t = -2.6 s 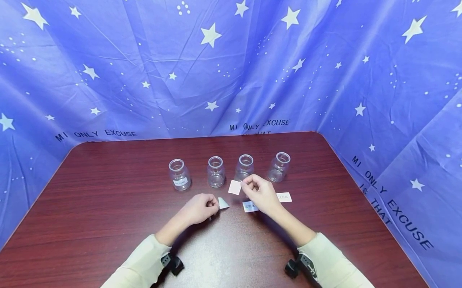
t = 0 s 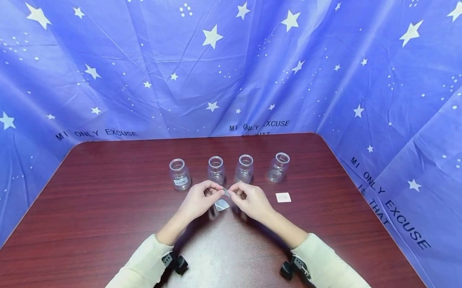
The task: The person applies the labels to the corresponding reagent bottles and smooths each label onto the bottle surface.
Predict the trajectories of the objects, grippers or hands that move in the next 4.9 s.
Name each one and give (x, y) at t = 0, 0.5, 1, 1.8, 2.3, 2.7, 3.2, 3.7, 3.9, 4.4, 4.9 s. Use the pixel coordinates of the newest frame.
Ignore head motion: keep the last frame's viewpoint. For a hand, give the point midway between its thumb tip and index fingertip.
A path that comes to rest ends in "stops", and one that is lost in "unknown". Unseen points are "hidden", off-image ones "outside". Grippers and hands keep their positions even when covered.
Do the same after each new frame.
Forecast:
white sticker label: (227, 193) (225, 193) (226, 189) (223, 189) (222, 187) (220, 186) (218, 183) stops
left hand: (225, 193) (225, 193) (224, 193) (218, 192) (216, 190) (215, 191) (215, 187) (213, 185) stops
right hand: (233, 194) (230, 198) (229, 198) (233, 192) (233, 188) (231, 187) (228, 185) (226, 183) stops

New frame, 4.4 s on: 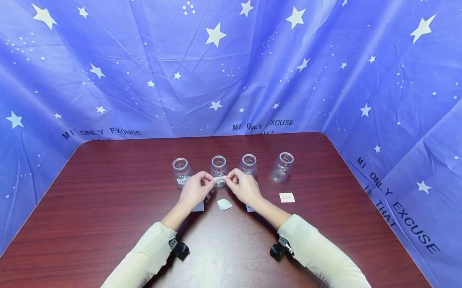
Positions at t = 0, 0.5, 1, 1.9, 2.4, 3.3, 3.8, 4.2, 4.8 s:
left hand: (216, 182) (216, 181) (213, 177) (216, 177) (216, 176) (214, 178) (214, 183) (229, 194) (248, 202)
right hand: (229, 179) (229, 179) (229, 177) (228, 173) (228, 173) (229, 174) (236, 182) (250, 190) (258, 200)

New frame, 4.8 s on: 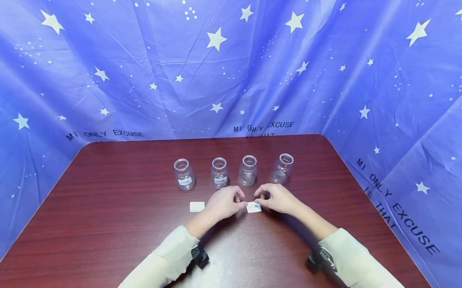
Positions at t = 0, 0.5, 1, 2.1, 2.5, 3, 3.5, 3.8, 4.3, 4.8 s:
white sticker label: (253, 207) (253, 207) (253, 206) (253, 206) (253, 206) (254, 200) stops

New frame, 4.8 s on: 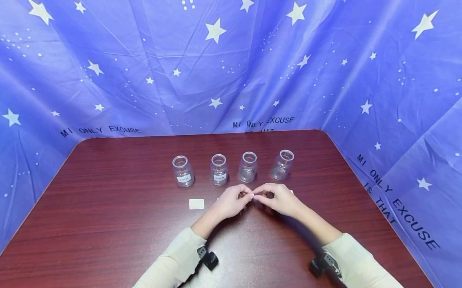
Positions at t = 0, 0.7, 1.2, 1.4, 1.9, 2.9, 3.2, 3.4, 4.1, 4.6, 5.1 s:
white sticker label: (253, 195) (253, 191) (257, 187) (259, 185) (263, 181) (260, 183) (259, 185) (257, 186) stops
label backing paper: hidden (252, 193) (252, 191) (252, 190) (254, 191) (257, 203) stops
left hand: (255, 198) (252, 197) (250, 198) (250, 198) (251, 200) (252, 208) (254, 200) (255, 194) (255, 186) (252, 188) (250, 187)
right hand: (257, 197) (262, 193) (268, 188) (270, 185) (275, 182) (272, 184) (270, 184) (268, 186) (261, 190) stops

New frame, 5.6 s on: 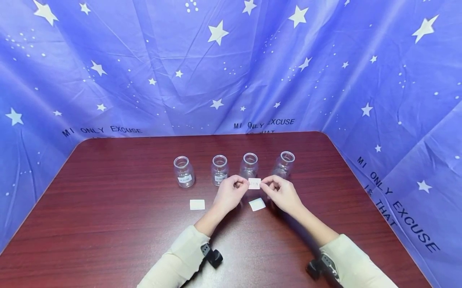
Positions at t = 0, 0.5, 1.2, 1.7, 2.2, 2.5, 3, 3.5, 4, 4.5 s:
white sticker label: (254, 184) (254, 181) (252, 178) stops
left hand: (250, 185) (251, 184) (248, 181) (247, 179) (245, 176) (246, 173) (244, 174) (245, 175) (245, 173) (249, 183)
right hand: (265, 185) (266, 183) (261, 179) (261, 178) (260, 173) (258, 172) (260, 171) (261, 172) (259, 173) (266, 177)

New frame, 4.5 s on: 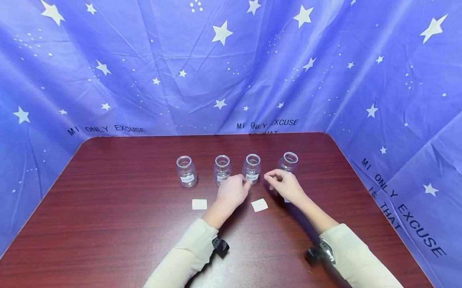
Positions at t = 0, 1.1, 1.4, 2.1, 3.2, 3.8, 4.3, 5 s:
white sticker label with backing: (287, 200) (291, 198) (291, 198) (292, 194) (285, 187) stops
left hand: (252, 184) (289, 200) (287, 202) (289, 196) (280, 193) (286, 194) (286, 193) (284, 189)
right hand: (268, 178) (300, 199) (299, 199) (300, 198) (295, 189) (288, 191) stops

